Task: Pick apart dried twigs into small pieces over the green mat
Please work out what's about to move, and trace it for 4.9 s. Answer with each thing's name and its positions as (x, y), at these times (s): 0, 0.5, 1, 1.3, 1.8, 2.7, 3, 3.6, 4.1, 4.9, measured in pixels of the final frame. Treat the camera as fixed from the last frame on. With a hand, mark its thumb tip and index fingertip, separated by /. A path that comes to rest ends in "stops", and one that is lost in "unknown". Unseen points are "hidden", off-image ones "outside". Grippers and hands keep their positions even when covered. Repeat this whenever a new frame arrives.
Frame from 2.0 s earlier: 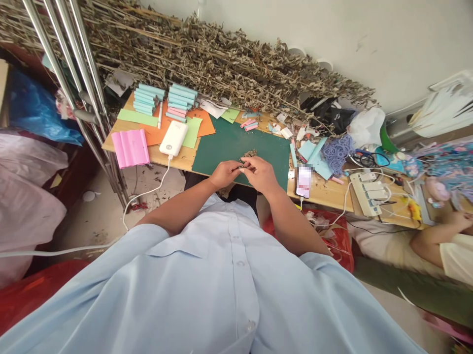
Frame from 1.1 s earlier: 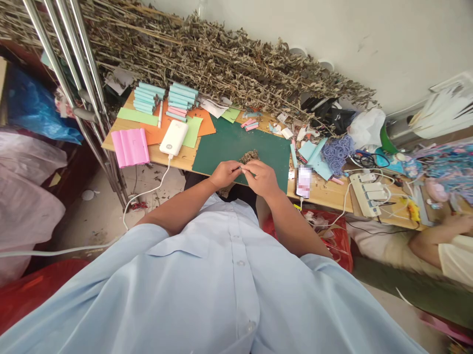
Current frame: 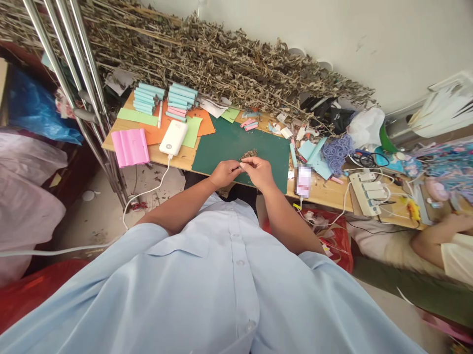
right hand: (242, 164)/(241, 163) (245, 162)/(245, 166) (247, 177)/(246, 177) (245, 174)/(240, 170) (241, 171)/(240, 170) (262, 163)/(261, 159) (261, 163)/(258, 161) (253, 168)/(251, 167) (259, 170)/(256, 168) (258, 168)/(256, 166)

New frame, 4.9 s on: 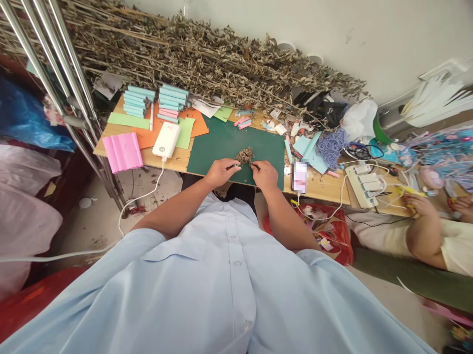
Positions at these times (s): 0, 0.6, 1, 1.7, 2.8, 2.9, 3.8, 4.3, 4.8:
right hand: (254, 167)/(252, 164) (257, 165)/(254, 163) (260, 168)/(255, 161) (248, 162)/(244, 161) (239, 169)/(234, 172) (239, 168)/(236, 173) (241, 166)/(238, 162) (239, 164)/(238, 155) (241, 167)/(235, 161)

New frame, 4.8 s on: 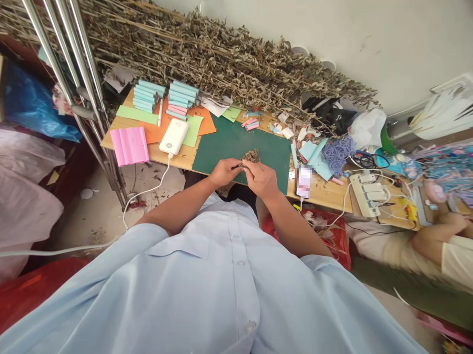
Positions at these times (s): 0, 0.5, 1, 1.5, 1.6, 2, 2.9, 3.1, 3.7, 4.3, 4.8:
right hand: (247, 169)/(241, 162) (245, 171)/(240, 170) (245, 167)/(241, 169) (245, 167)/(243, 160) (240, 168)/(241, 159) (244, 165)/(241, 166) (246, 170)/(243, 173) (244, 168)/(243, 171) (243, 167)/(241, 163) (245, 166)/(243, 168) (247, 170)/(240, 168)

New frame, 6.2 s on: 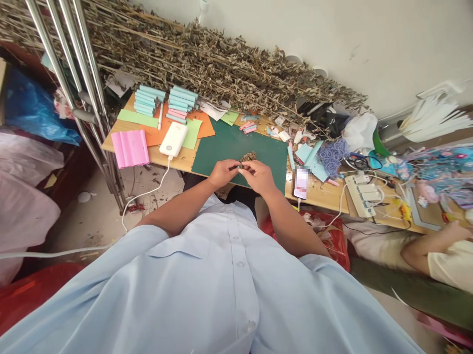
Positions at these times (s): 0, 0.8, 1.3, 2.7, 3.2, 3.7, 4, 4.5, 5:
right hand: (241, 169)/(240, 165) (243, 165)/(240, 165) (242, 170)/(236, 168) (239, 171)/(236, 162) (261, 167)/(258, 165) (256, 166)/(258, 164) (260, 168)/(258, 166) (261, 169)/(257, 165) (260, 170)/(254, 168)

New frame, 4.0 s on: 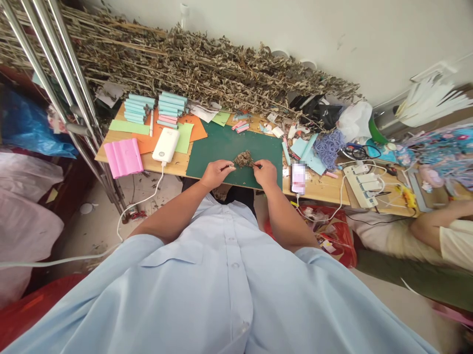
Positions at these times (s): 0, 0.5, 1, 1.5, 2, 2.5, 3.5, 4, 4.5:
small white paper tube: (232, 167) (232, 167) (233, 168) (232, 168) (232, 167) (232, 167) (229, 164) (218, 157) (229, 161)
left hand: (234, 168)/(235, 168) (234, 168)/(235, 168) (235, 168)/(236, 168) (235, 168)/(235, 168) (234, 168)/(235, 168) (235, 168)/(235, 168) (231, 163)/(231, 164) (212, 143)/(217, 153) (232, 160)/(232, 160)

